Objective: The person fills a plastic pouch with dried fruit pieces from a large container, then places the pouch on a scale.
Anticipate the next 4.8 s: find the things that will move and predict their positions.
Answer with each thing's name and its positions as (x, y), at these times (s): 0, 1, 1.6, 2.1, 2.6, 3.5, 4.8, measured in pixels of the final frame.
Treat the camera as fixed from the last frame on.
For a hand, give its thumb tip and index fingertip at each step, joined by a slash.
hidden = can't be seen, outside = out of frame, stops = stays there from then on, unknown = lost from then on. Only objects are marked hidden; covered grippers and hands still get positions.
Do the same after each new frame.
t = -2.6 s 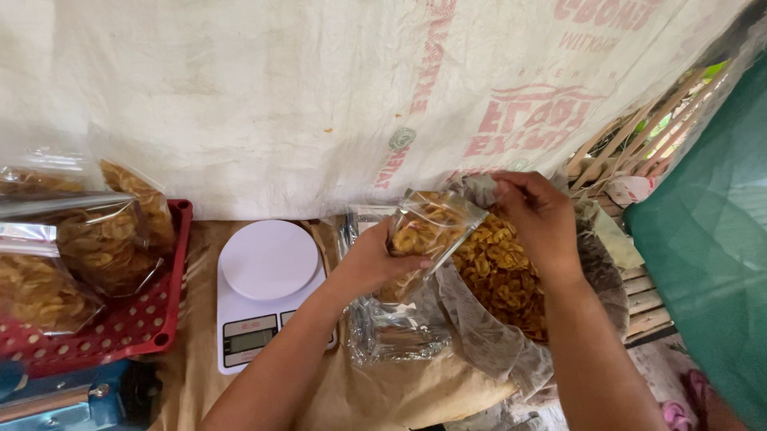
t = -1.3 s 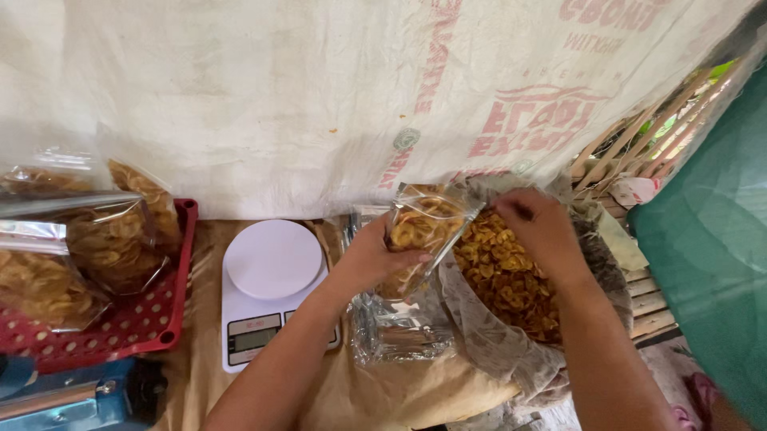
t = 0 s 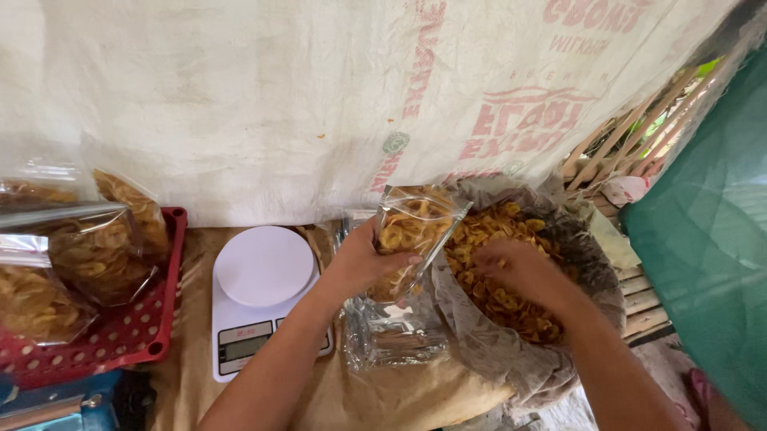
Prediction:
clear zip pouch of banana chips: (409, 237) (413, 240) (426, 242) (422, 232) (410, 217) (387, 229) (418, 244)
left hand: (417, 260)/(408, 230) (420, 258)/(410, 227) (428, 271)/(410, 241) (426, 256)/(412, 224) (419, 236)/(409, 215) (393, 252)/(378, 235) (418, 267)/(397, 228)
right hand: (484, 269)/(475, 259) (516, 263)/(508, 254) (514, 210)/(519, 203) (477, 237)/(477, 229) (506, 254)/(508, 248) (472, 190)/(469, 183) (469, 199)/(464, 188)

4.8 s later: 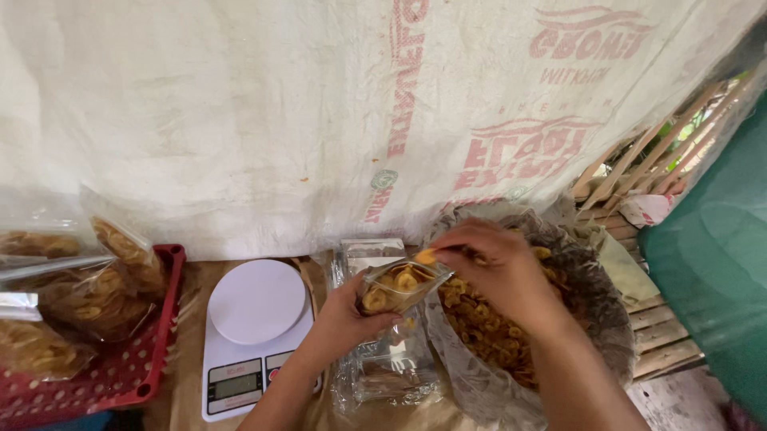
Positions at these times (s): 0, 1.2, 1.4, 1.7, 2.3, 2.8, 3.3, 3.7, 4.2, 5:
clear zip pouch of banana chips: (399, 291) (340, 264) (327, 265) (321, 272) (344, 270) (328, 241) (299, 250) (279, 246) (260, 257) (234, 270)
left hand: (397, 317)/(379, 273) (333, 247)/(331, 240) (325, 243)/(331, 238) (293, 266)/(285, 237) (280, 430)/(264, 379) (266, 333)/(259, 299) (269, 251)/(278, 238) (250, 241)/(262, 232) (227, 250)/(234, 241) (190, 273)/(194, 251)
right hand: (441, 256)/(436, 244) (379, 214)/(356, 212) (367, 229)/(352, 215) (375, 230)/(360, 229) (402, 241)/(395, 238) (384, 208)/(379, 203) (348, 208)/(337, 204) (336, 212)/(325, 200) (316, 219)/(304, 211) (307, 229)/(296, 209)

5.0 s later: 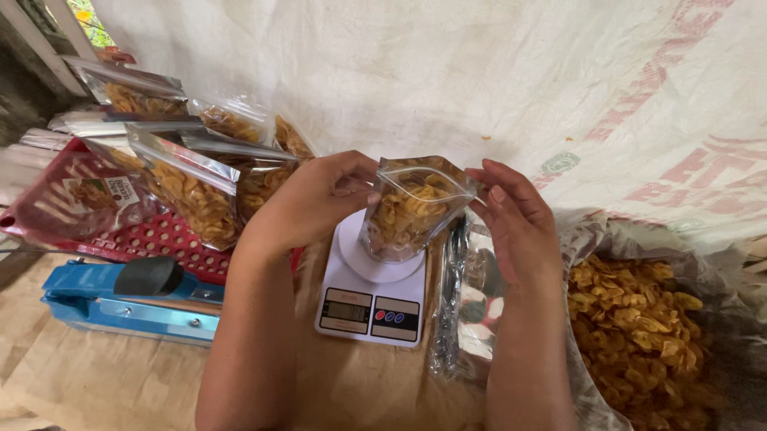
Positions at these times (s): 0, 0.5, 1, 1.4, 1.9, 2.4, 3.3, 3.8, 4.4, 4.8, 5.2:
clear zip pouch of banana chips: (411, 208) (413, 209) (401, 209) stops
yellow banana chip: hidden hidden hidden hidden (430, 172) (644, 242) hidden hidden hidden hidden hidden
yellow banana chip: hidden hidden hidden hidden hidden hidden hidden (476, 158) (690, 295) hidden hidden
left hand: (376, 197)/(380, 177) (377, 202)/(381, 184) (378, 197)/(375, 182) (376, 189)/(370, 181) (374, 195)/(370, 182) (358, 189)/(360, 165) (376, 194)/(369, 185) (375, 199)/(372, 178) (370, 209)/(371, 170) (377, 211)/(375, 171) (375, 202)/(370, 185)
right hand: (494, 191)/(486, 165) (492, 201)/(485, 181) (442, 167)/(429, 165) (433, 195)/(422, 189) (441, 164)/(437, 150) (666, 251)/(675, 251) (425, 189)/(403, 180) (493, 155)/(486, 147) (701, 288)/(706, 284) (646, 235)/(655, 220) (437, 181)/(434, 177)

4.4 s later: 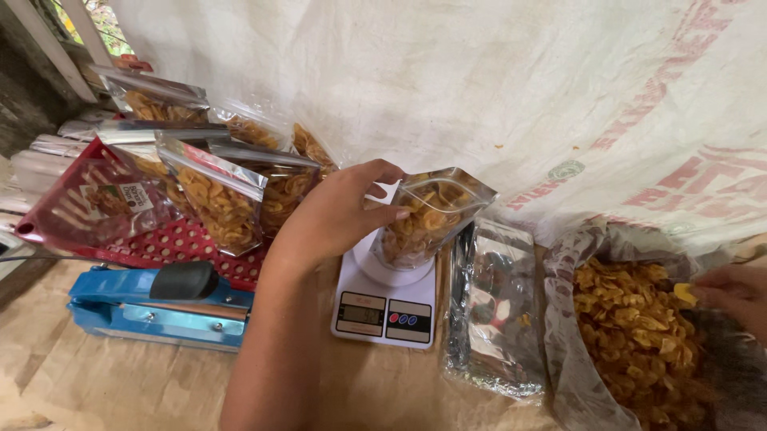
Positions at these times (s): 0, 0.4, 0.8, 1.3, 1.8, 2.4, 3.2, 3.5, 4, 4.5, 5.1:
clear zip pouch of banana chips: (429, 217) (429, 217) (428, 219) (430, 220) (430, 220) (430, 220) (436, 216) (454, 212) (432, 212) (423, 215) (440, 224)
yellow banana chip: hidden hidden hidden (479, 178) (718, 289) hidden hidden hidden hidden hidden hidden
left hand: (402, 214)/(400, 176) (408, 215)/(404, 178) (404, 207)/(398, 191) (406, 203)/(397, 197) (393, 210)/(389, 176) (400, 226)/(399, 176) (441, 207)/(438, 202) (464, 199)/(460, 184) (443, 195)/(442, 184) (441, 185)/(441, 180) (456, 196)/(453, 186)
right hand: (695, 287)/(699, 283) (650, 237)/(657, 223) (463, 188)/(458, 183) (487, 185)/(491, 181) (709, 280)/(709, 271) (549, 232)/(554, 219) (458, 210)/(454, 194) (480, 193)/(481, 177) (462, 193)/(462, 178) (459, 192)/(456, 184) (475, 195)/(475, 189)

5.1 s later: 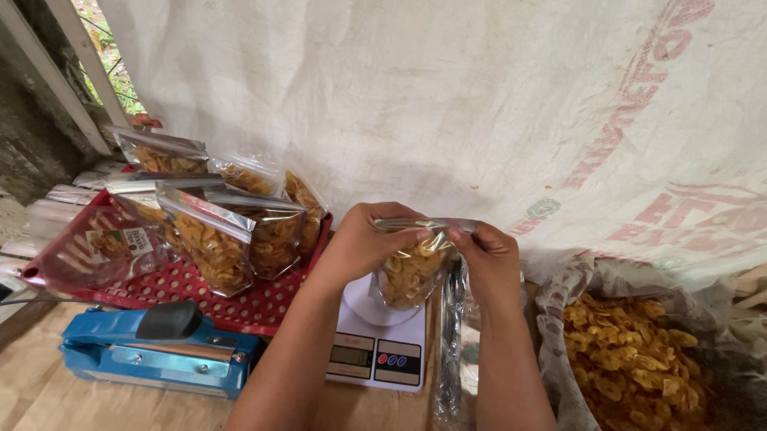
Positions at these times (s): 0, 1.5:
clear zip pouch of banana chips: (415, 261) (435, 271)
left hand: (426, 235)/(425, 225) (421, 234)/(409, 234)
right hand: (451, 233)/(450, 228) (467, 231)/(465, 224)

